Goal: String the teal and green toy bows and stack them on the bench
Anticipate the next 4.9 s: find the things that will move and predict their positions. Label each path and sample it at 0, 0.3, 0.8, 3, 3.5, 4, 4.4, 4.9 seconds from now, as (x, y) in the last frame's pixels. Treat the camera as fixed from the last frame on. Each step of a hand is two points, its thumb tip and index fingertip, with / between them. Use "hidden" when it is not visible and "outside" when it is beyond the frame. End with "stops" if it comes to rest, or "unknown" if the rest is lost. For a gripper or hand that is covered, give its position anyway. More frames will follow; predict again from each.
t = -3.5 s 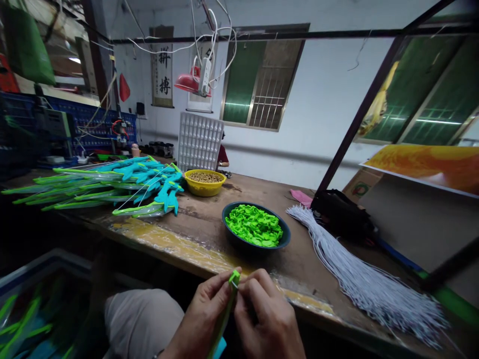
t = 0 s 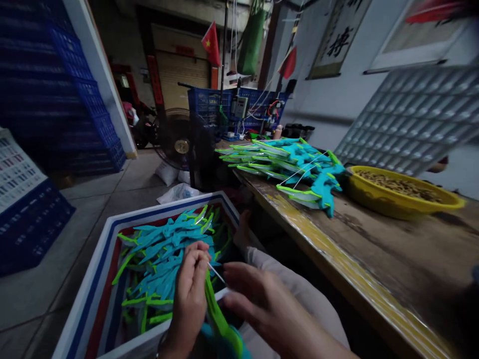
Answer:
teal and green toy bow: (228, 339) (212, 331) (168, 307) (204, 296) (203, 302) (201, 308) (201, 326) (202, 319)
white bowstring: (217, 274) (203, 274) hidden (213, 259) (211, 274) (208, 290) (212, 305) (212, 301)
left hand: (203, 255)/(208, 264) (195, 268)/(202, 279) (160, 273)/(163, 277) (210, 272)/(209, 273) (216, 271)/(213, 274) (208, 272)/(206, 274) (198, 271)/(202, 278) (199, 270)/(201, 275)
right hand: (221, 294)/(225, 290) (200, 267)/(209, 277) (184, 281)/(179, 298) unknown

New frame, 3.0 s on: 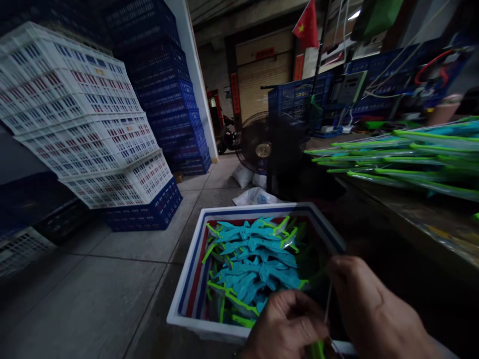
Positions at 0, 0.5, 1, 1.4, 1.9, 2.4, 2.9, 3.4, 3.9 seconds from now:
teal and green toy bow: (317, 350) (314, 356) outside outside outside outside outside outside outside
white bowstring: (328, 302) (323, 322) (318, 341) outside outside outside outside hidden hidden
left hand: (329, 323)/(318, 317) (343, 329)/(325, 323) (322, 319)/(311, 315) (303, 307)/(305, 317) (306, 307)/(305, 313) (315, 309)/(311, 316) (313, 330)/(313, 337) (303, 321)/(301, 329) (305, 321)/(303, 325)

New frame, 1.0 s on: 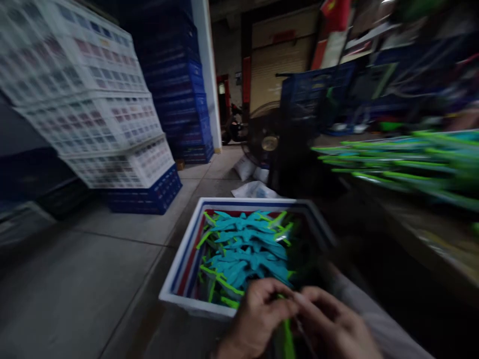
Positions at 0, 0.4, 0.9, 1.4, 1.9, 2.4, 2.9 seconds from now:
teal and green toy bow: (288, 341) outside outside (296, 358) outside outside outside
white bowstring: (298, 324) (308, 353) (307, 347) (307, 352) (307, 357) hidden hidden
left hand: (305, 305)/(295, 301) (288, 293)/(288, 303) (291, 294)/(289, 299) (299, 297)/(294, 302) (295, 314)/(293, 320) (287, 306)/(284, 312) (288, 306)/(286, 309)
right hand: (293, 295)/(302, 314) (294, 299)/(296, 316) (294, 293)/(300, 319) (309, 309)/(299, 310) (307, 312)/(302, 326) (301, 317)/(296, 328) (305, 320)/(296, 333)

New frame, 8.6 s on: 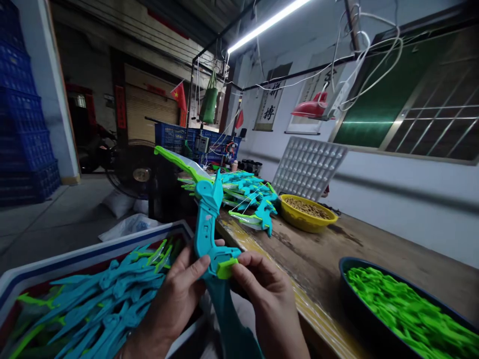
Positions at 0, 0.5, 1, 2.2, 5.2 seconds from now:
teal and green toy bow: (217, 264) (222, 260) (217, 272) (231, 278) (222, 314)
small green plastic insert: (227, 267) (232, 263) (230, 277) (242, 285) hidden
left hand: (211, 253)/(216, 237) (219, 256)/(220, 236) (226, 279)/(219, 248) unknown
right hand: (234, 264)/(236, 267) (242, 257)/(238, 262) (236, 275)/(236, 280) (245, 289)/(244, 273) (242, 305)/(240, 323)

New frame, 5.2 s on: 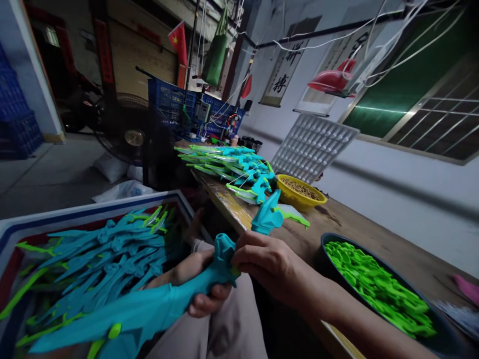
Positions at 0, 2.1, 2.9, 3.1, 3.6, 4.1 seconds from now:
teal and green toy bow: (219, 267) hidden outside outside outside outside
right hand: (239, 261)/(236, 275) outside outside outside outside outside

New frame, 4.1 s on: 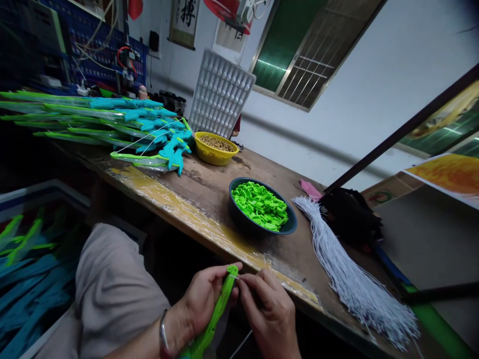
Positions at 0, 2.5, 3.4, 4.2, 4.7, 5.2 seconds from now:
teal and green toy bow: (206, 334) outside hidden hidden hidden hidden
white bowstring: (242, 343) outside hidden hidden hidden hidden
right hand: (242, 283)/(237, 283) outside unknown

